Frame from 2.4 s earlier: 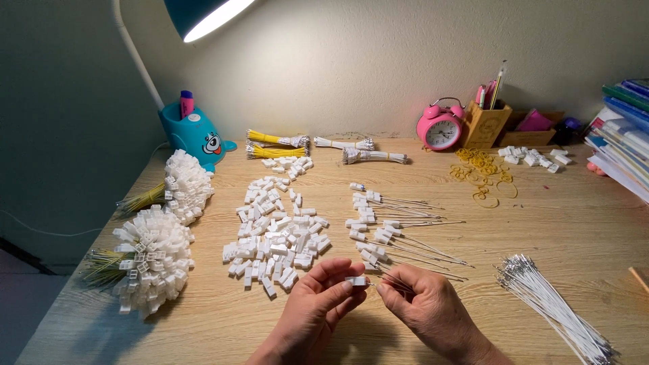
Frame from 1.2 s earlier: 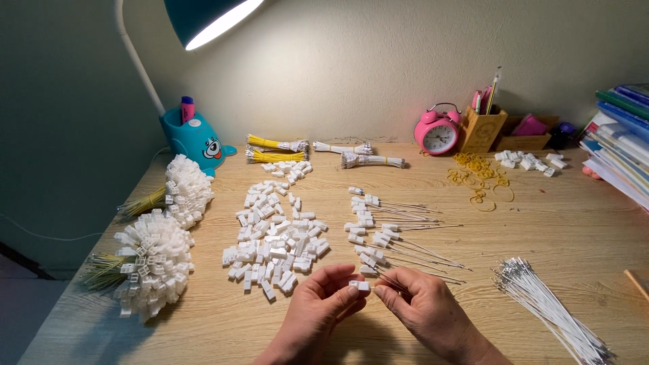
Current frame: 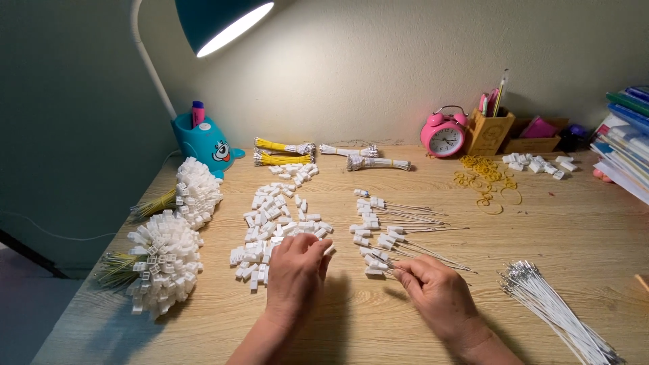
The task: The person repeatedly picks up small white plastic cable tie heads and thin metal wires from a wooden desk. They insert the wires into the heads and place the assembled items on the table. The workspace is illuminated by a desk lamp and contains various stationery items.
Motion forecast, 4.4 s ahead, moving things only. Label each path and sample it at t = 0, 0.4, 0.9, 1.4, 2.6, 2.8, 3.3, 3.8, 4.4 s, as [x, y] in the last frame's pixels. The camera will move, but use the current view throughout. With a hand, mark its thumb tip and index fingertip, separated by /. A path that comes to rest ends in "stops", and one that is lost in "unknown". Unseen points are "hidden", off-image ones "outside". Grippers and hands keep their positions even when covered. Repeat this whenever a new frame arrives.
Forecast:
left hand: [328, 252]/[328, 241] [329, 260]/[331, 259] [355, 279]/[366, 276] [354, 277]/[362, 281] [356, 281]/[352, 268] [358, 284]/[361, 275] [353, 281]/[369, 278] [352, 278]/[365, 284] [354, 280]/[362, 282]
right hand: [396, 274]/[393, 268] [402, 271]/[398, 261] [379, 290]/[371, 298] [383, 290]/[375, 288] [389, 284]/[388, 286] [391, 286]/[392, 289] [389, 291]/[393, 299] [390, 293]/[396, 302] [384, 292]/[384, 299]

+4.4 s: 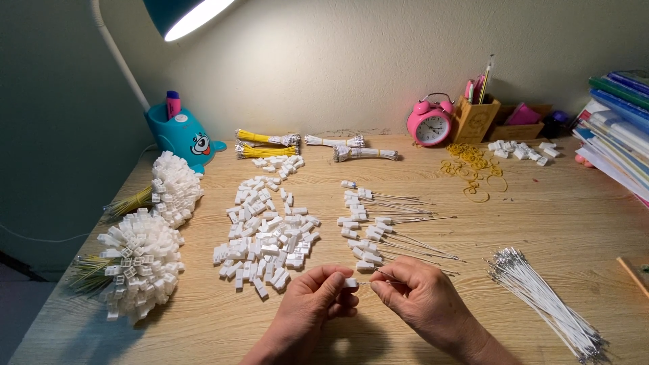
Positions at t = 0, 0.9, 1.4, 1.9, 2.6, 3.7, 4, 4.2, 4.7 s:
small white plastic head: [350, 284] [355, 279] [364, 267] stops
thin white metal-tipped wire: [369, 284] [369, 281] [391, 271] hidden hidden hidden hidden hidden hidden
left hand: [342, 274]/[351, 275] [340, 270]/[339, 258] [292, 273]/[290, 276] [304, 273]/[310, 276] [333, 270]/[333, 264] [337, 272]/[341, 266] [335, 269]/[343, 266] [336, 270]/[344, 268] [338, 274]/[345, 272]
right hand: [373, 284]/[374, 292] [368, 283]/[367, 284] [398, 258]/[388, 242] [376, 280]/[383, 287] [370, 285]/[372, 290] [377, 282]/[380, 290] stops

